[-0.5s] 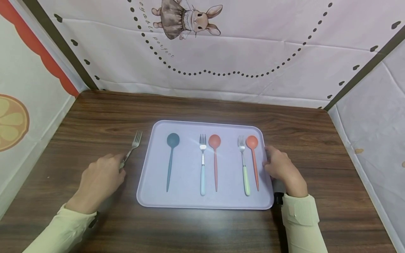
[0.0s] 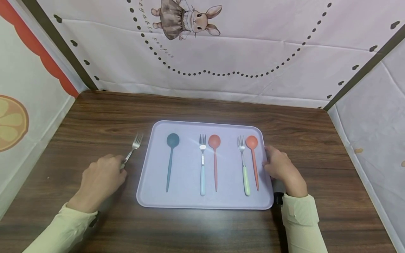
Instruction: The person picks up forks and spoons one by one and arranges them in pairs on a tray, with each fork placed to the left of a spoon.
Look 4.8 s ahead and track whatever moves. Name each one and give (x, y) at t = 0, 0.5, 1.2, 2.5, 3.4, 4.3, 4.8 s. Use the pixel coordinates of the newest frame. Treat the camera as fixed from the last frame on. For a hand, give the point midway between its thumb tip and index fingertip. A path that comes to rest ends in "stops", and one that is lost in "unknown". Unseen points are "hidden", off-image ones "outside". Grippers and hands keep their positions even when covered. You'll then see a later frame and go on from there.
metal fork with pale green handle: (126, 160) (130, 159) (136, 160) (146, 160) (151, 161) (156, 162) (156, 163)
left hand: (115, 169) (120, 166) (126, 164) (135, 165) (141, 166) (148, 168) (149, 167)

